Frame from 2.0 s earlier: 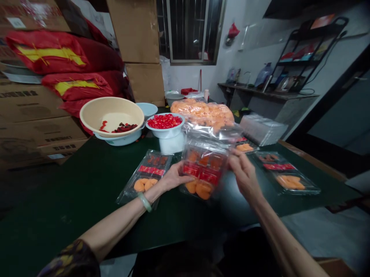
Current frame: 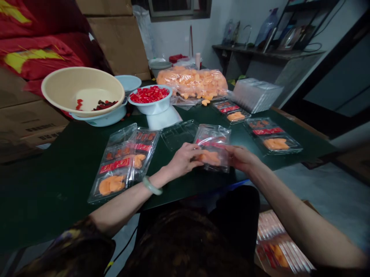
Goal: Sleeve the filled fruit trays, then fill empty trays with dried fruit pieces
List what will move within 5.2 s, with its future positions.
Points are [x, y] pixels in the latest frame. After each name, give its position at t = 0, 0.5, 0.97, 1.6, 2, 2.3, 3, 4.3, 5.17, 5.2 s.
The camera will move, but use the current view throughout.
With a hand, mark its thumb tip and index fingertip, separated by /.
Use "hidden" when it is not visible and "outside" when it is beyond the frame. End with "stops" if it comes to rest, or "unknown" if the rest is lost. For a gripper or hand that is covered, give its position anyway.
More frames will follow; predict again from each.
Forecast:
sleeved clear tray of dried fruit: [115, 165] [115, 165] [115, 165] [115, 165] [115, 165] [115, 165] [115, 165] [121, 167] [91, 188] [88, 188]
sleeved clear tray of dried fruit: [212, 147] [217, 140] [217, 140] [216, 153] [232, 162] [225, 169] [209, 139] [165, 157] [151, 161] [153, 160]
left hand: [206, 164]/[207, 156] [198, 151]/[198, 158] [194, 151]/[193, 146] [238, 190]/[242, 181] [242, 160]/[249, 147] [223, 168]/[226, 154] [202, 145]/[204, 136] [113, 162]/[107, 160] [89, 179]/[93, 174] [86, 179]/[90, 175]
right hand: [221, 147]/[222, 146] [226, 165]/[243, 153] [210, 159]/[216, 147] [247, 174]/[258, 165] [256, 180]/[253, 184] [259, 172]/[261, 178] [217, 80]/[226, 91] [170, 148]/[173, 147] [158, 151]/[162, 151] [160, 151]/[164, 150]

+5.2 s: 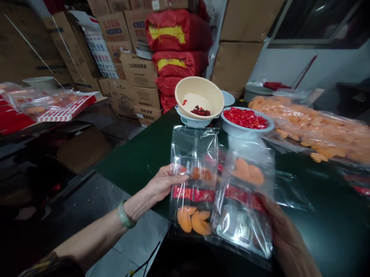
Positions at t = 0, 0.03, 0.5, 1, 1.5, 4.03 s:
sleeved clear tray of dried fruit: [194, 192] [194, 192] [222, 189] [244, 188] [281, 205] outside
sleeved clear tray of dried fruit: [245, 199] [249, 201] [296, 220] outside outside hidden
left hand: [190, 178]/[187, 172] [189, 178]/[186, 172] [219, 173]/[212, 166] [237, 167]/[237, 163] [280, 192]/[278, 189] [205, 161]/[203, 158]
right hand: [259, 195]/[256, 193] [263, 197]/[260, 195] [315, 225]/[307, 218] outside outside/[337, 269] [320, 197]/[315, 188]

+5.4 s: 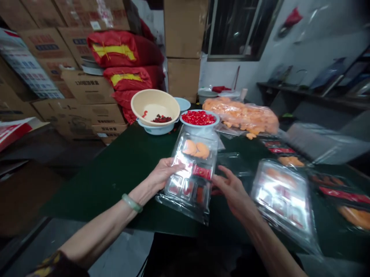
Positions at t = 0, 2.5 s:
sleeved clear tray of dried fruit: [191, 169] [231, 174]
left hand: [187, 167]/[186, 167] [232, 167]/[233, 171]
right hand: [215, 174]/[217, 166] [277, 173]/[263, 169]

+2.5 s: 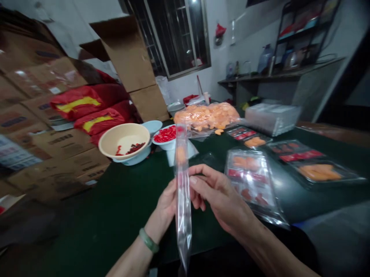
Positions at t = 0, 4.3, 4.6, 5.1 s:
lidded clear tray of dried fruit: [308, 161] [308, 161] [307, 162] [287, 183]
left hand: [186, 176]/[189, 179] [230, 185]/[227, 174] [287, 164]/[283, 165] [275, 175]/[270, 175]

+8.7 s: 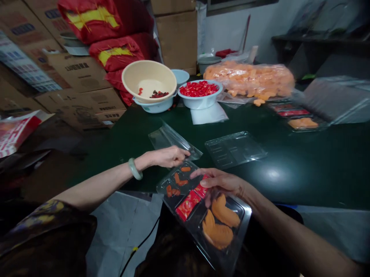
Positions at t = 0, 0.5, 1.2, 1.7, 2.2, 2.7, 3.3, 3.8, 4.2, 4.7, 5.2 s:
lidded clear tray of dried fruit: [203, 208] [192, 209] [200, 207] [199, 203] [194, 198] [194, 197] [198, 205] [192, 222] [195, 215] [202, 207] [200, 205]
clear plastic sleeve: hidden [162, 150] [180, 148] [182, 145] [180, 145] [180, 144] [164, 130] [168, 150] [173, 151] [179, 149] [183, 146]
right hand: [201, 185]/[193, 178] [187, 187]/[181, 179] [196, 184]/[194, 164] [202, 181]/[205, 162] [198, 179]/[206, 161] [194, 178]/[202, 161] [201, 179]/[199, 161] [190, 194]/[182, 180] [192, 188]/[190, 176] [201, 182]/[198, 164] [205, 181]/[208, 165]

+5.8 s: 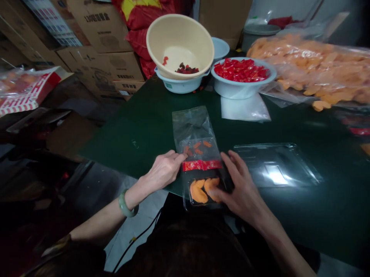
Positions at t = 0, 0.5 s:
lidded clear tray of dried fruit: [202, 171] [200, 162]
right hand: [211, 186]/[218, 158] [215, 191]/[212, 178]

